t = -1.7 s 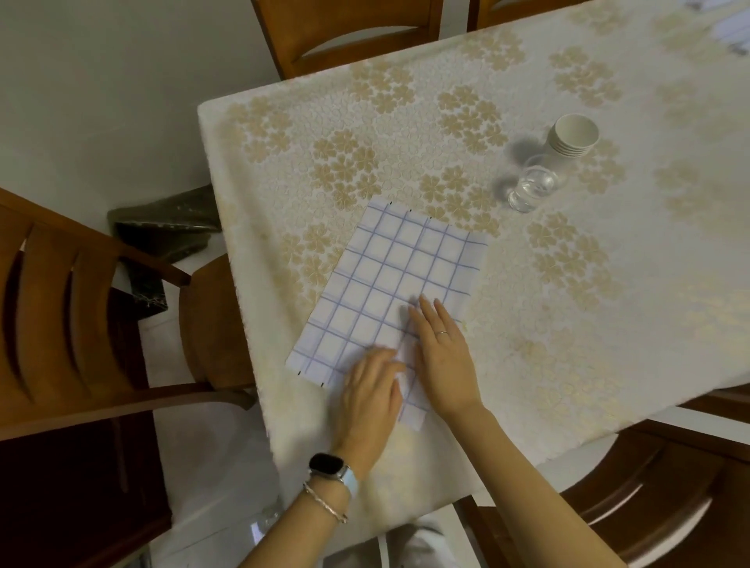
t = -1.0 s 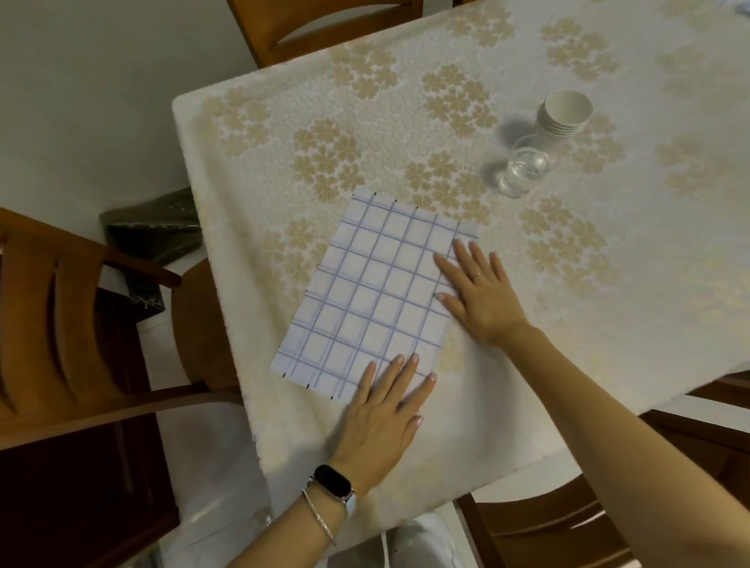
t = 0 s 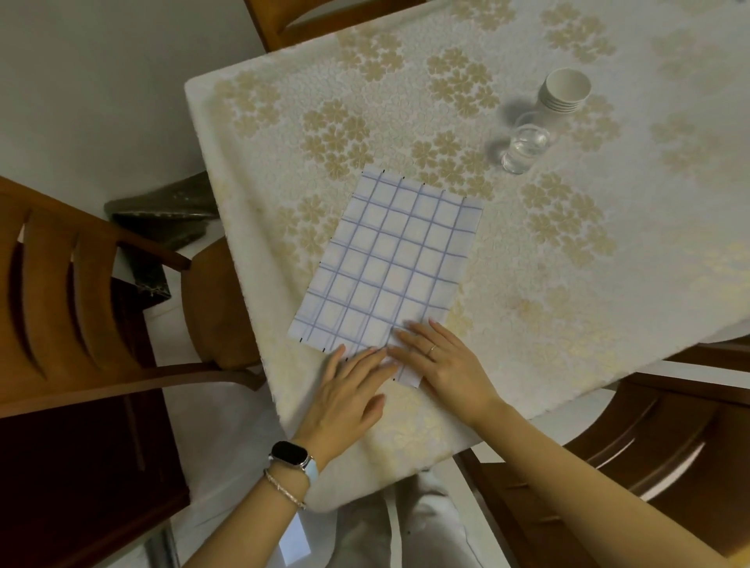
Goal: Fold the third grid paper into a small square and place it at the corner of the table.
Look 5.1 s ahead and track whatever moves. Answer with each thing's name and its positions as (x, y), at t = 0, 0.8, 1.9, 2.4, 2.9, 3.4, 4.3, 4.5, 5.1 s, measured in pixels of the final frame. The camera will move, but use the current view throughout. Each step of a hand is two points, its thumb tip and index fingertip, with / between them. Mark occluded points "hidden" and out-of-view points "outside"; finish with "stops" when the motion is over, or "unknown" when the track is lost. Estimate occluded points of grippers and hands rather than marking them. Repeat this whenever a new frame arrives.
white cloth with blue grid: (387, 275) (409, 329) (409, 288) (412, 283) (413, 281) (412, 281) (406, 281) (411, 281) (405, 283)
left hand: (379, 394)/(391, 364) (332, 362)/(350, 346) (352, 293)/(336, 309) (354, 276)/(342, 287) (345, 271)/(334, 266) (402, 316)/(406, 280) (405, 319)/(405, 280) (429, 326)/(436, 293) (455, 358)/(456, 318)
right hand: (410, 359)/(393, 342) (490, 383)/(458, 373) (480, 308)/(482, 319) (480, 295)/(482, 308) (480, 295)/(484, 304) (486, 285)/(488, 271) (445, 281)/(460, 241) (480, 289)/(493, 265) (476, 313)/(480, 302)

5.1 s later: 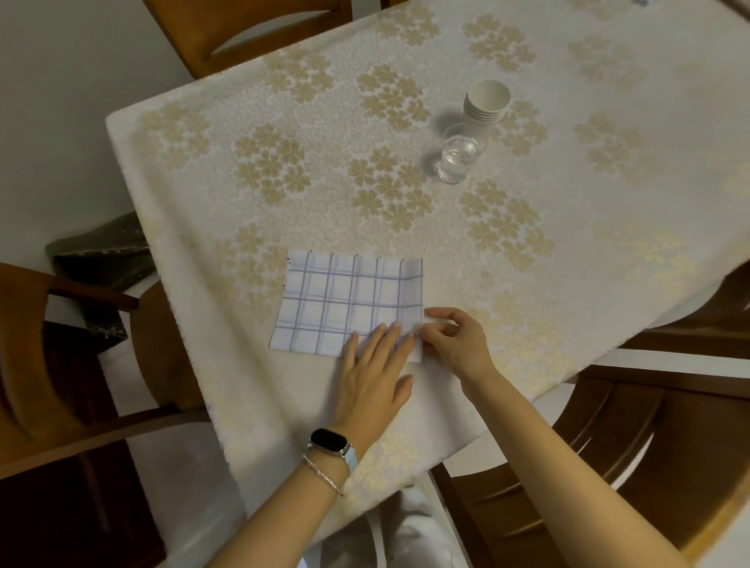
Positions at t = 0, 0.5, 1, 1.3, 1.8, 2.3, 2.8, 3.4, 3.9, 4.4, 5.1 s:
white cloth with blue grid: (349, 306) (345, 327) (360, 358) (342, 344) (341, 334) (338, 333) (339, 331) (338, 332) (339, 333) (341, 338) outside
left hand: (407, 377)/(405, 336) (370, 399)/(391, 347) (348, 421)/(375, 390) (317, 396)/(320, 380) (292, 330)/(288, 354) (291, 337)/(273, 331) (341, 359)/(319, 324) (303, 356)/(276, 329) (304, 354)/(294, 354) (307, 364)/(312, 348) outside/(390, 540)
right hand: (423, 328)/(427, 316) (422, 369)/(425, 348) (420, 359)/(395, 342) (397, 349)/(402, 357) (387, 315)/(401, 322) (384, 312)/(399, 317) (349, 338)/(335, 308) (366, 318)/(377, 276) (396, 338)/(408, 307) (401, 339)/(414, 321) outside

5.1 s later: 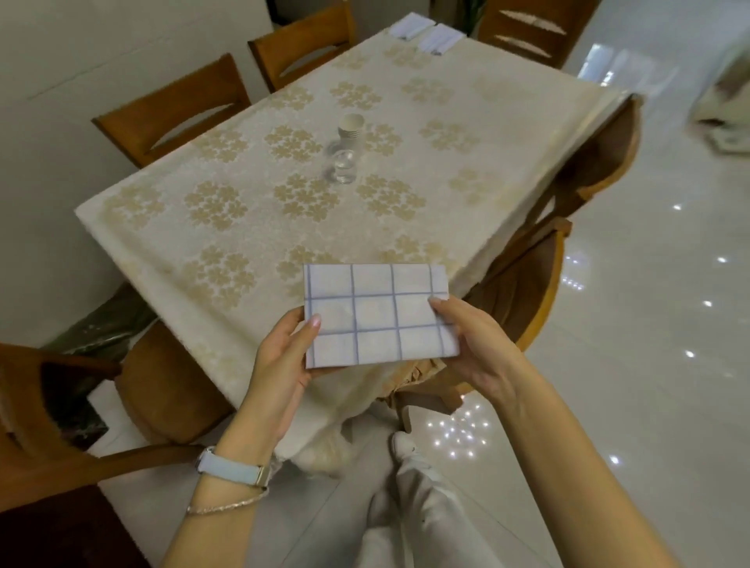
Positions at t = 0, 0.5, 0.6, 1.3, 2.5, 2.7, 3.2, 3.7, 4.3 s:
white cloth with blue grid: (379, 314) (689, 346) outside outside outside outside outside outside outside
left hand: (319, 318)/(327, 300) (617, 313)/(628, 306) (689, 312)/(698, 305) outside outside outside outside outside outside
right hand: (430, 303)/(416, 296) outside/(741, 340) outside outside outside outside outside outside outside

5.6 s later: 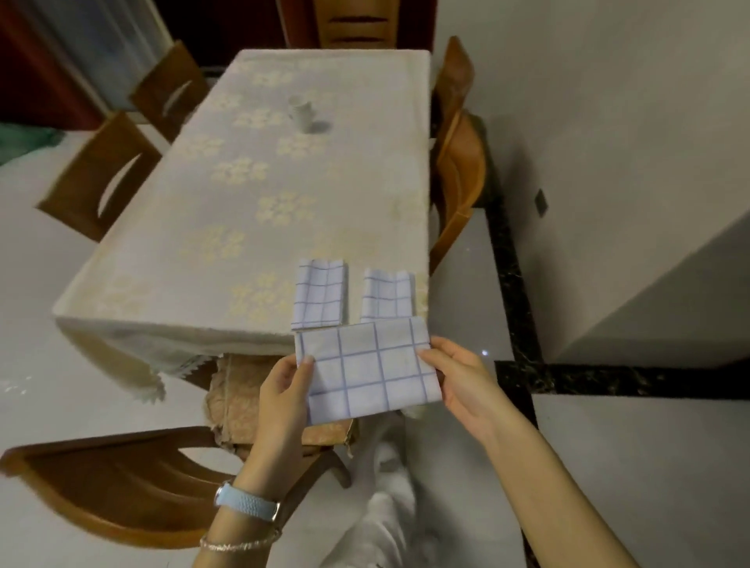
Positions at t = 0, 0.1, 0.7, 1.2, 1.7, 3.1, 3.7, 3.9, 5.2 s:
white cloth with blue grid: (367, 369) (356, 355) (295, 279) (257, 294) stops
white cloth with blue grid: (320, 293) (320, 293) (320, 293) (320, 293) (320, 293) (320, 293) (320, 293) (320, 293) (335, 306)
white cloth with blue grid: (388, 296) (388, 296) (388, 296) (388, 296) (388, 296) (393, 306) stops
left hand: (310, 357)/(322, 357) (298, 347)/(310, 350) (249, 288)/(259, 286) (234, 316)/(233, 312) (234, 321)/(224, 325) (369, 299)/(368, 286) (370, 298)/(367, 284) (355, 288)/(351, 276) (309, 293)/(312, 299)
right hand: (420, 350)/(412, 341) (406, 336)/(400, 325) (330, 253)/(321, 248) (272, 258)/(269, 256) (282, 249)/(275, 246) (413, 296)/(419, 287) (414, 295)/(421, 288) (414, 282)/(422, 268) (356, 293)/(362, 286)

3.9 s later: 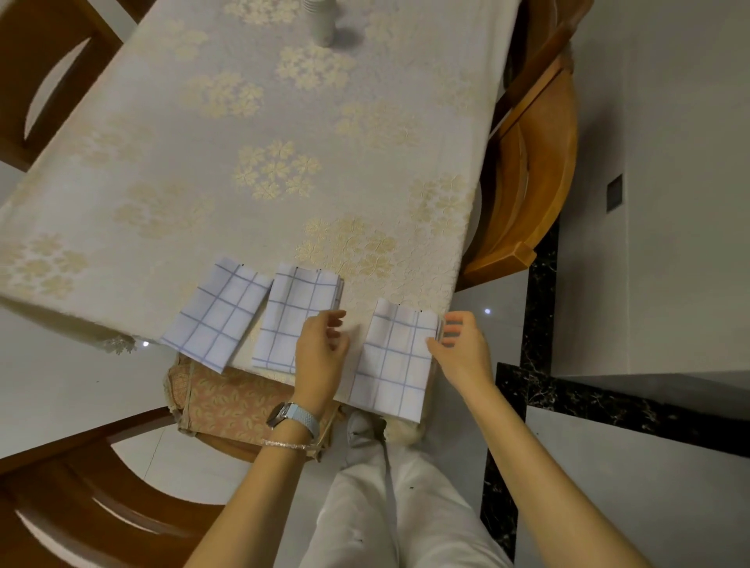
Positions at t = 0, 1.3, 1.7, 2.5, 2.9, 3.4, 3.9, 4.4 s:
white cloth with blue grid: (218, 314) (218, 314) (218, 314) (218, 314) (224, 309) (231, 313) (257, 315) (257, 318)
white cloth with blue grid: (294, 316) (315, 341) (325, 342) stops
left hand: (345, 331)/(342, 312) (283, 321)/(287, 328) (292, 321)/(294, 324) (263, 312)/(266, 308) (180, 341)/(158, 333) (189, 349)/(162, 343) (220, 351)/(197, 349) (223, 353)/(199, 353)
right hand: (427, 338)/(442, 318) (345, 336)/(355, 324) (367, 338)/(373, 324) (346, 319)/(348, 310) (263, 291)/(276, 277) (265, 269)/(263, 263) (292, 276)/(290, 269) (290, 278)/(289, 272)

